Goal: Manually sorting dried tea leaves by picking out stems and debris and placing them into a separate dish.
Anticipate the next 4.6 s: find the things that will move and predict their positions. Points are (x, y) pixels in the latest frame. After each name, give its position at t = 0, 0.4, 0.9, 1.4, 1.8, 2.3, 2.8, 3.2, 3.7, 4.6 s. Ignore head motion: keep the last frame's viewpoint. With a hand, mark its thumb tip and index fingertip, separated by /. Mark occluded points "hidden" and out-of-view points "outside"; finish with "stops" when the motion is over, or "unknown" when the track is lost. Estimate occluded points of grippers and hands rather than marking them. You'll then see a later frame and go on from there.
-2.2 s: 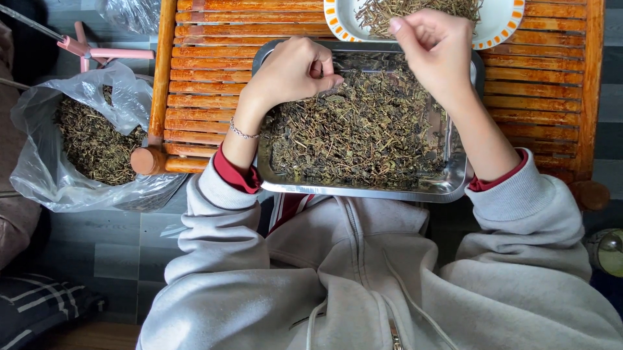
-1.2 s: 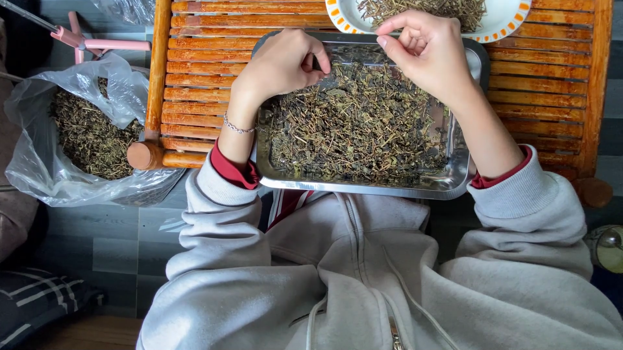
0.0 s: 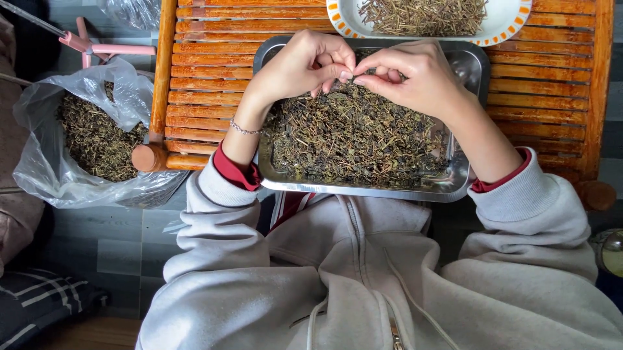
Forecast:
left hand: (356, 75)/(351, 76) (355, 73)/(357, 67) (357, 80)/(367, 52) (357, 75)/(372, 53) (347, 74)/(354, 57) (331, 113)/(339, 100) (330, 106)/(335, 98) (329, 102)/(334, 100) (341, 96)/(340, 92) (333, 72)/(325, 69)
right hand: (356, 80)/(354, 72) (354, 81)/(357, 73) (355, 80)/(357, 75) (359, 79)/(359, 79) (354, 82)/(356, 81) (352, 88)/(354, 86) (353, 108)/(351, 103) (356, 106)/(356, 107) (360, 95)/(359, 94) (377, 48)/(378, 50)

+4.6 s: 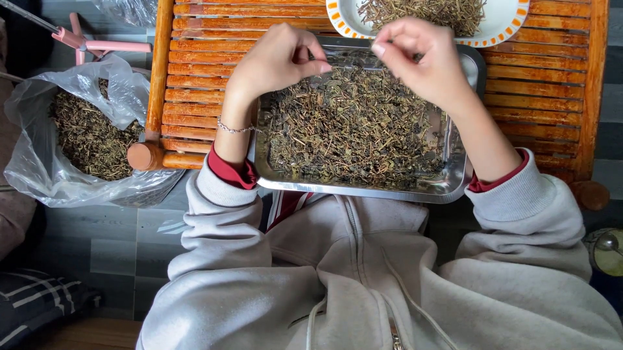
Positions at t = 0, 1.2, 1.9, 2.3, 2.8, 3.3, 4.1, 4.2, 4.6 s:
left hand: (331, 71)/(324, 68) (313, 75)/(312, 74) (356, 71)/(351, 71) (358, 73)/(350, 78) (357, 75)/(347, 72) (354, 78)/(352, 81) (361, 74)/(366, 68) (360, 76)/(361, 73) (357, 75)/(361, 74)
right hand: (376, 47)/(376, 49) (398, 18)/(390, 14) (357, 83)/(369, 64) (351, 96)/(364, 70) (359, 68)/(360, 64) (357, 74)/(360, 73) (361, 66)/(354, 59) (359, 69)/(356, 64) (362, 68)/(358, 65)

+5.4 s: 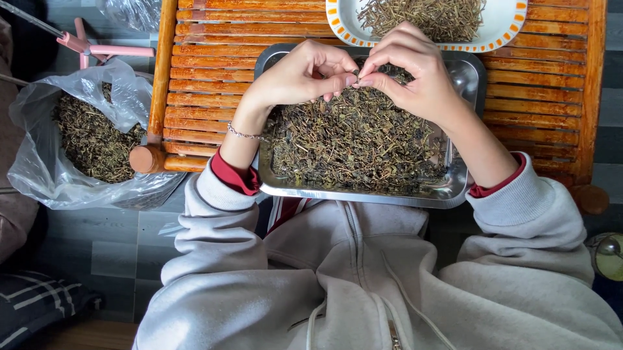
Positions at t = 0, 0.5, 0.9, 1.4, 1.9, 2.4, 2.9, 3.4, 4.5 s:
thin pale tea stem: hidden hidden hidden hidden hidden hidden (330, 88) (345, 80) (356, 75)
left hand: (356, 84)/(358, 86) (354, 80)/(349, 83) (346, 81)/(337, 85) (324, 86)/(318, 81) (300, 106)/(302, 98) (301, 109)/(304, 102) (320, 99)/(324, 89) (334, 91)/(337, 84) (353, 92)/(351, 86)
right hand: (356, 82)/(364, 74) (369, 60)/(378, 61) (416, 3)/(419, 17) (411, 11)/(410, 12) (407, 17)/(401, 10) (401, 25)/(396, 29) (393, 38)/(392, 37) (358, 78)/(361, 71) (359, 73)/(367, 75)

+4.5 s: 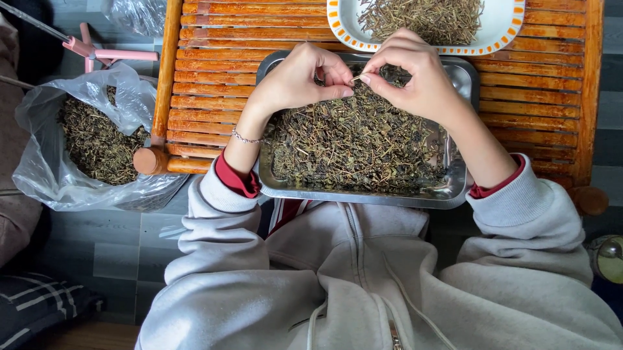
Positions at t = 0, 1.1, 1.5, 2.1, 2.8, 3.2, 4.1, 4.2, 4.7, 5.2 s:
white dish with orange-patterned rim: (425, 9) (425, 9) (425, 9) (425, 9) (425, 9) (425, 9) (419, 14) (416, 16) (410, 15) (389, 17)
thin pale tea stem: (356, 78) (360, 65) hidden hidden hidden hidden hidden hidden hidden hidden
left hand: (354, 95)/(351, 89) (350, 74)/(346, 65) (333, 80)/(328, 55) (325, 69)/(323, 62) (328, 69)/(309, 68) (327, 66)/(326, 60) (336, 63)/(331, 51) (338, 64)/(333, 49) (336, 64)/(330, 51) (337, 64)/(334, 56)
right hand: (360, 76)/(367, 78) (369, 63)/(373, 66) (403, 26)/(403, 32) (408, 28)/(407, 28) (394, 39)/(392, 51) (387, 46)/(388, 48) (430, 8)/outside outside (495, 25)/(503, 13) (468, 28)/outside

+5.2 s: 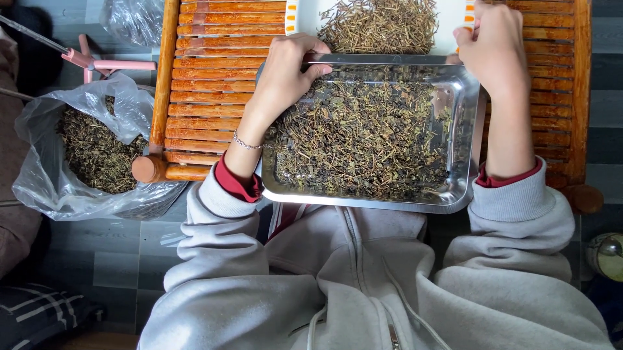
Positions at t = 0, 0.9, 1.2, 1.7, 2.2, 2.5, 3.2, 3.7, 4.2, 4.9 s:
right hand: (458, 31)/outside (461, 28)/(468, 33) (466, 28)/(475, 43) (467, 29)/(477, 39) (466, 29)/(483, 39) (468, 29)/(474, 32) (468, 27)/(480, 28) (467, 25)/(484, 32) (395, 64)/(388, 54) (393, 96)/(402, 98)

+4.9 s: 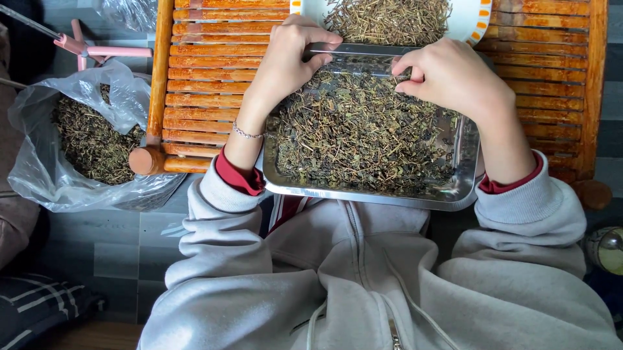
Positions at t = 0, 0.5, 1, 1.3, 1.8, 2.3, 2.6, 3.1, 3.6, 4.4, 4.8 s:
left hand: (329, 59)/(340, 42) (330, 60)/(340, 42) (347, 63)/(350, 33) (354, 84)/(358, 69) (341, 88)/(343, 86) (354, 90)/(353, 77) (357, 95)/(360, 86) (351, 83)/(347, 84) (357, 81)/(355, 82) stops
right hand: (400, 88)/(409, 89) (397, 91)/(398, 79) (386, 61)/(390, 59) (419, 16)/(414, 17) (395, 82)/(388, 77) (387, 81)/(390, 85) (377, 80)/(379, 83) (370, 80)/(371, 78) (368, 83)/(370, 83) (362, 81)/(360, 65) (363, 79)/(362, 70)

